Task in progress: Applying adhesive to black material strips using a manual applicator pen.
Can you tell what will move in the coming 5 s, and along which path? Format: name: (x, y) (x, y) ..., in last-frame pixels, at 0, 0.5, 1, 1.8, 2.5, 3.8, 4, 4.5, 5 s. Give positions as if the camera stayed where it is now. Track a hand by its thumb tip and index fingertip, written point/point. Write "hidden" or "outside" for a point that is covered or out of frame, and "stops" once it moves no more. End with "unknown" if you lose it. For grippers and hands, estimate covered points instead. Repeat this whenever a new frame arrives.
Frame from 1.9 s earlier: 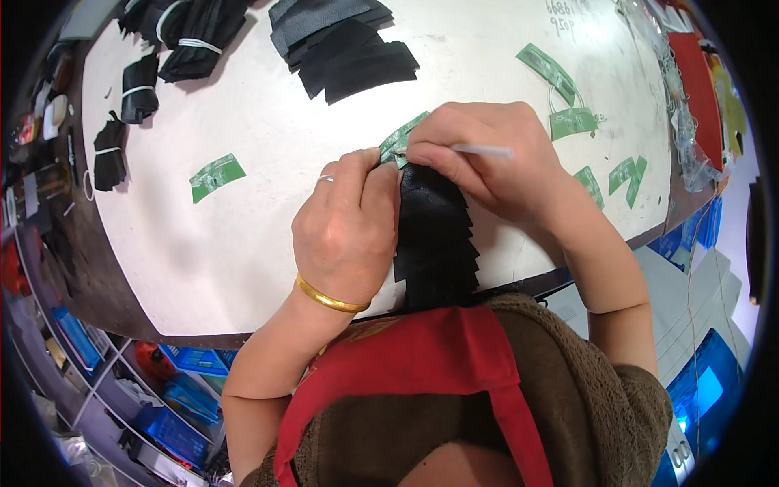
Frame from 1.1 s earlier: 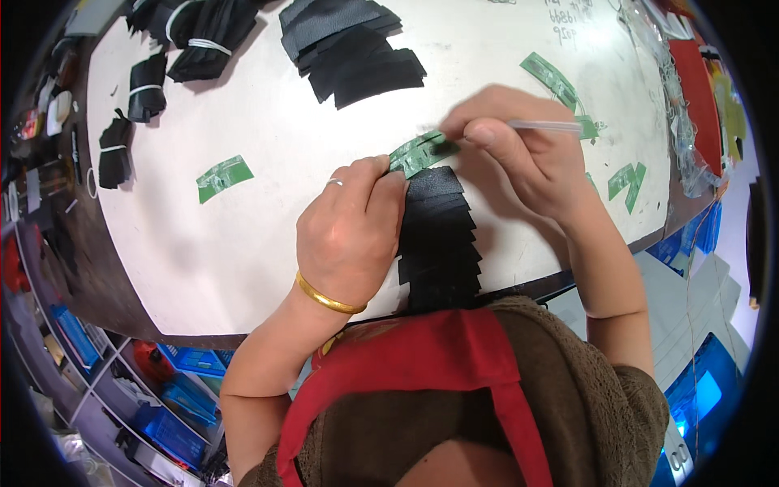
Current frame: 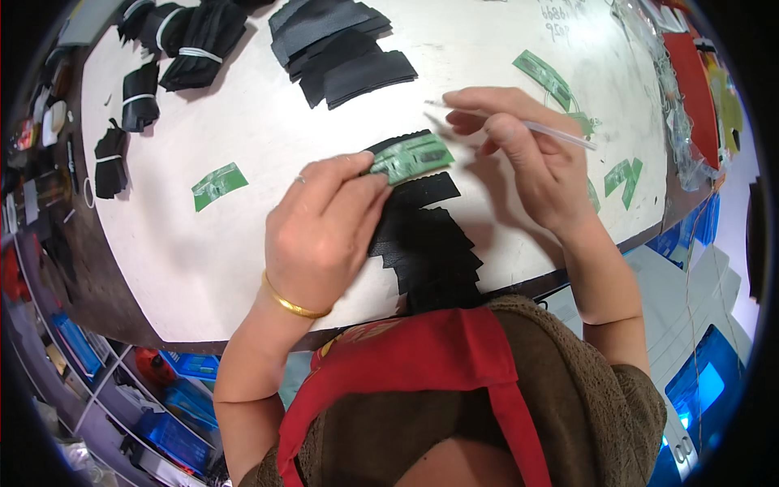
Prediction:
thin translucent applicator pen: (511, 124) (501, 122) (473, 147) (419, 72) (434, 103) (503, 117) (503, 124) (486, 135) (474, 162)
green slotted template: (411, 158) (406, 151) (400, 151) (412, 162) (413, 175) (403, 146) stops
black material strip: (403, 144) hidden hidden hidden hidden (416, 178) stops
black material strip: (370, 77) (370, 77) (370, 77) (368, 79) (379, 119) hidden hidden hidden hidden
left hand: (370, 189)/(373, 177) (370, 178)/(370, 168) (371, 178)/(374, 170) (375, 188)/(378, 179) (374, 204)/(378, 191) (371, 181)/(370, 169) (375, 178)/(373, 166) stops
right hand: (471, 121)/(450, 112) (474, 107)/(445, 109) (402, 159)/(420, 150) (401, 84)/(403, 65) (427, 116)/(419, 97) (473, 106)/(444, 89) (461, 113)/(439, 92) (416, 140)/(431, 135) (416, 150)/(434, 145)

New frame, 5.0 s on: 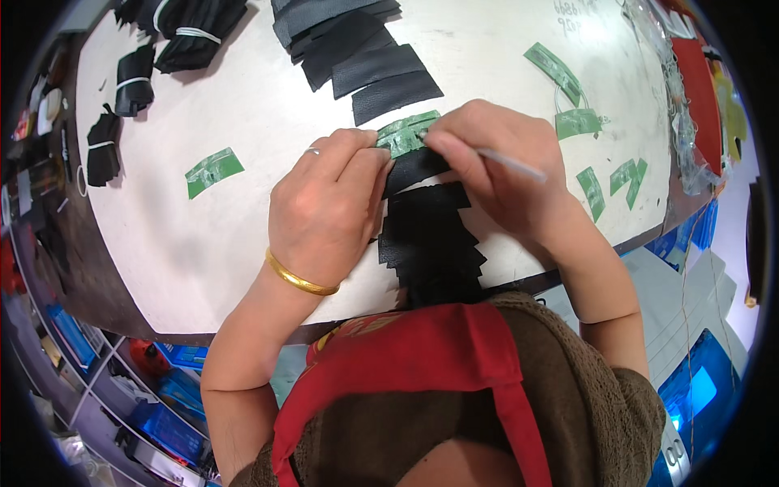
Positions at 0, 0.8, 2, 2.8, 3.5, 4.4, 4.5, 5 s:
thin translucent applicator pen: (484, 153) (520, 82) (502, 113) (516, 68) (504, 91) (480, 122) (480, 132) (451, 108)
green slotted template: (409, 133) (410, 123) (411, 121) (405, 116) (398, 116) (399, 116) (401, 114) (329, 98)
black material strip: (376, 68) (376, 68) (376, 68) hidden hidden hidden hidden (393, 130)
left hand: (379, 163)/(380, 152) (374, 155)/(375, 143) (381, 150)/(385, 141) (364, 149)/(367, 136) (372, 149)/(373, 137) (375, 148)/(377, 138) (374, 147)/(375, 137) (303, 138)/(300, 129)
right hand: (425, 138)/(444, 133) (500, 61)/(461, 85) (432, 118)/(450, 114) (499, 45)/(461, 76) (455, 83)/(434, 88) (418, 112)/(435, 109) (425, 120)/(442, 114) (436, 120)/(424, 104)

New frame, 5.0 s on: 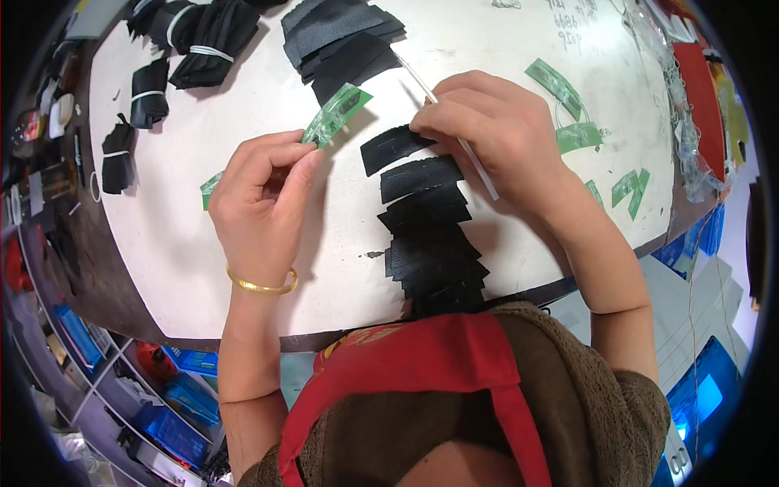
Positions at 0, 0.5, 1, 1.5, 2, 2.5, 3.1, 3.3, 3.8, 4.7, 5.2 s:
thin translucent applicator pen: (453, 125) (480, 163) (511, 104) (478, 106) (494, 72) (509, 79) (511, 150) (487, 111) (467, 141) (396, 54) (471, 92)
green slotted template: (336, 116) (355, 112) (404, 136) (402, 137) (408, 135) (411, 138) (413, 137) (410, 139) (406, 140) (418, 154) (419, 164)
black material strip: (421, 178) (418, 180) (423, 202) (423, 202) (423, 202) (423, 202) (423, 202) (423, 202) (423, 202) hidden hidden
black material strip: (397, 147) (414, 170) stops
black material strip: (354, 67) (354, 67) (354, 67) (354, 67) (354, 67) (354, 67) (354, 67) (354, 67) (354, 67) (349, 75) (389, 129)
left hand: (312, 154)/(309, 145) (326, 154)/(320, 142) (370, 165)/(370, 156) (374, 164)/(375, 156) (376, 164)/(375, 156) (379, 167)/(378, 161) (378, 166)/(379, 158) (380, 166)/(381, 155) (381, 164)/(377, 158) (382, 177)/(383, 169) (381, 193)/(385, 182)
right hand: (439, 137)/(426, 122) (453, 184)/(444, 172) (475, 95)/(448, 88) (415, 117)/(419, 120) (467, 51)/(447, 82) (481, 60)/(456, 89) (454, 146)/(463, 145) (423, 124)/(424, 128) (403, 144)/(421, 137) (385, 66)/(356, 39) (434, 89)/(419, 64)

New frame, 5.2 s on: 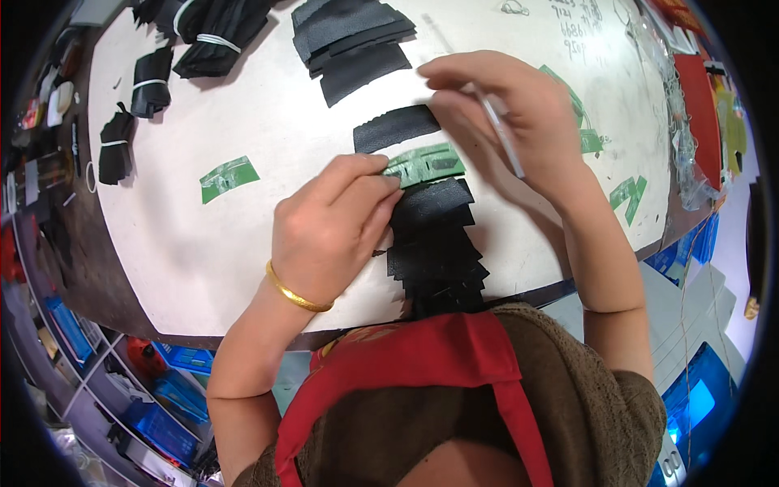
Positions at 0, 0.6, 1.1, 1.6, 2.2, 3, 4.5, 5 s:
thin translucent applicator pen: (480, 95) (509, 101) (486, 96) (480, 116) (477, 108) (494, 78) (513, 63) (405, 92)
green slotted template: (424, 164) (401, 126) (404, 127) (402, 126) (415, 161) (390, 119) (397, 117) (402, 133)
black material strip: (397, 128) hidden hidden hidden (413, 146) (410, 151) (410, 151) hidden
black material strip: (365, 73) (365, 73) (365, 73) (365, 73) (382, 116) (387, 110) (387, 110) (397, 126)
left hand: (385, 192)/(389, 181) (366, 151)/(364, 139) (372, 151)/(366, 147) (374, 151)/(369, 147) (381, 186)/(379, 176) (358, 150)/(356, 141) (364, 150)/(364, 140) (369, 156)/(368, 150)
right hand: (444, 90)/(430, 65) (476, 83)/(446, 74) (426, 92)/(435, 93) (416, 120)/(430, 121) (428, 106)/(418, 102) (464, 63)/(432, 87) (452, 79)/(441, 69) (385, 94)/(373, 83)

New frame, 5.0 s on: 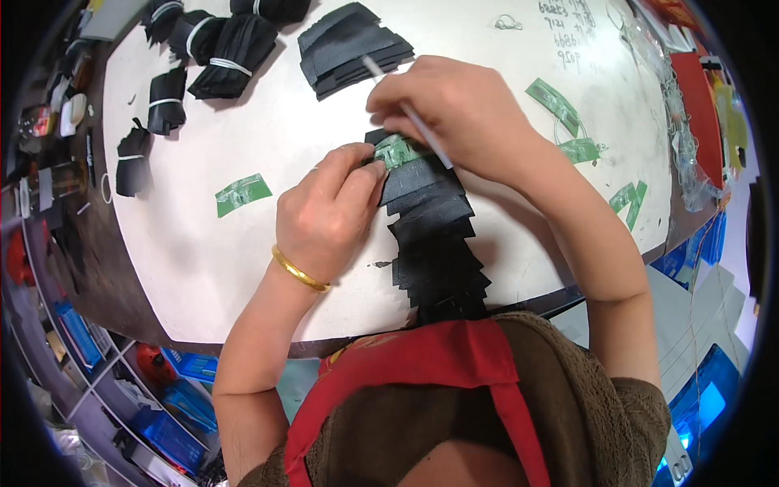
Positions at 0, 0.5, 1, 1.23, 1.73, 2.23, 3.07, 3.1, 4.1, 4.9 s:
thin translucent applicator pen: (409, 111) (501, 85) (502, 91) (482, 104) (443, 126) (474, 130) (426, 107) (426, 104) (422, 118) (461, 147)
green slotted template: (407, 150) (409, 141) (409, 127) (408, 128) (398, 130) (407, 127) (428, 179) (428, 179) hidden (403, 129)
black material strip: (402, 144) (422, 183) (422, 183) (422, 183) (422, 183) (422, 183) hidden hidden hidden hidden
black material strip: hidden (405, 124) hidden hidden hidden hidden (425, 168) (426, 168) (420, 182) (420, 182)
left hand: (377, 172)/(375, 166) (378, 171)/(378, 157) (378, 153)/(376, 142) (381, 154)/(379, 144) (383, 154)/(379, 148) (382, 154)/(377, 151) (392, 201)/(394, 189) (392, 204)/(396, 192) (376, 158)/(374, 146) (380, 156)/(374, 152)
right hand: (390, 114)/(379, 103) (457, 74)/(436, 66) (470, 74)/(442, 79) (428, 117)/(417, 114) (401, 129)/(416, 121) (424, 123)/(435, 119) (411, 106)/(402, 96) (416, 120)/(406, 111) (381, 130)/(384, 132) (411, 138)/(428, 131)

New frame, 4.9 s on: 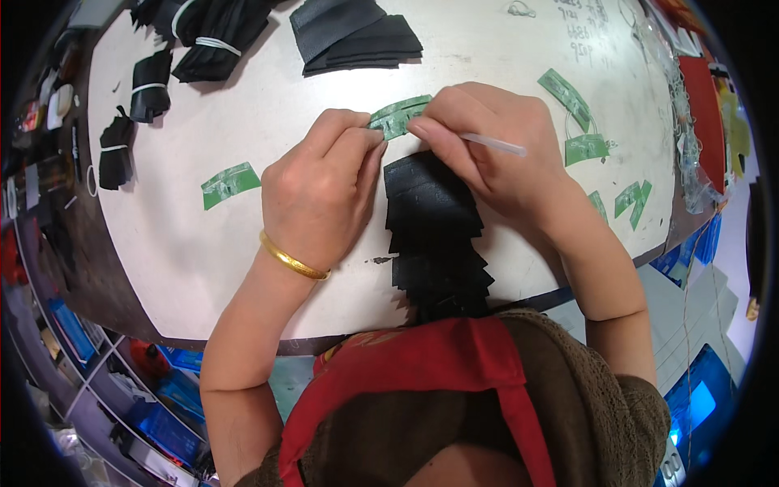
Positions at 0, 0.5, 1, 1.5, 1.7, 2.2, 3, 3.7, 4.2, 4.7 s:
thin translucent applicator pen: (469, 138) (509, 86) (435, 50) (435, 147) (445, 116) (530, 116) (456, 124) (475, 155) (426, 46) (450, 67)
green slotted template: (404, 116) (411, 118) (424, 152) (425, 181) (426, 182) (413, 139) (406, 138) (408, 136) (424, 163) (424, 166)
black material strip: hidden hidden (377, 65) (368, 152) (379, 140) (407, 126) hidden hidden hidden hidden
black material strip: hidden hidden hidden hidden (372, 72) (372, 72) (372, 72) (372, 72) (377, 73) (381, 112)
left hand: (378, 144)/(373, 140) (381, 144)/(375, 142) (390, 174)/(390, 166) (389, 201)/(391, 192) (389, 204)/(389, 195) (376, 172)/(380, 160) (384, 163)/(381, 157) (383, 162)/(380, 158) (387, 188)/(391, 178) (389, 192)/(391, 183)
right hand: (414, 126)/(432, 118) (426, 93)/(431, 81) (408, 66)/(404, 44) (427, 152)/(423, 142) (437, 129)/(431, 115) (487, 98)/(459, 85) (404, 123)/(422, 115) (423, 141)/(431, 132) (405, 57)/(399, 44) (422, 95)/(423, 70)

